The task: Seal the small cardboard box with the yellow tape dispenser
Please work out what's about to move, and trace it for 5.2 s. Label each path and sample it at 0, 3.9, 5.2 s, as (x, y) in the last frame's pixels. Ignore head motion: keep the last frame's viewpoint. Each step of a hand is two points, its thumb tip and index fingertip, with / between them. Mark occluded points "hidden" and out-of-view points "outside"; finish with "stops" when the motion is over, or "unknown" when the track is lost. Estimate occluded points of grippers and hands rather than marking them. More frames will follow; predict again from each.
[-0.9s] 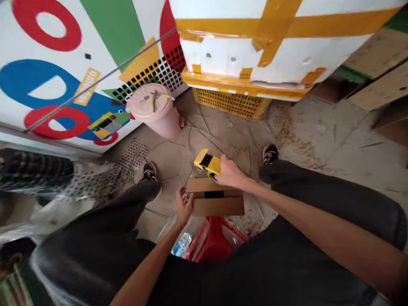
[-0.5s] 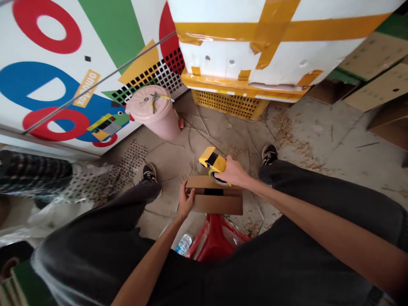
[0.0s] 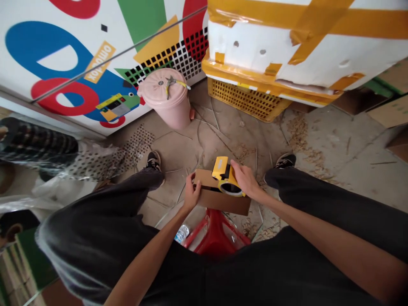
yellow tape dispenser: (227, 174) hidden (223, 184)
left hand: (199, 180)/(195, 173) (201, 195)/(200, 172) (203, 181)/(207, 186)

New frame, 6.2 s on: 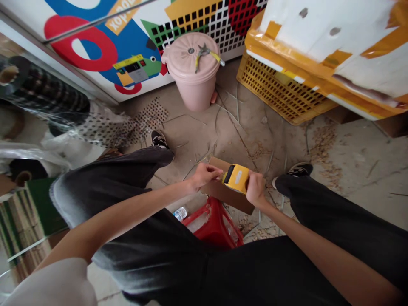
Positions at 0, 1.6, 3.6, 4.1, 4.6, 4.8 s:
yellow tape dispenser: (237, 178) (228, 178) (228, 188) stops
right hand: (248, 172)/(244, 182) (242, 170)/(242, 185) (241, 180)/(241, 190) stops

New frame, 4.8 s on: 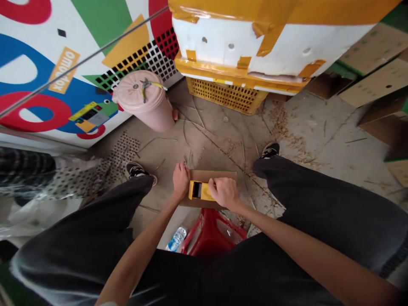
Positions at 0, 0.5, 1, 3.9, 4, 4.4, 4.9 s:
yellow tape dispenser: (202, 190) (203, 189) (204, 188) hidden hidden (254, 190) (252, 175)
left hand: (185, 167)/(185, 162) (182, 168)/(184, 170) (184, 167)/(185, 171) (201, 168)/(200, 171) stops

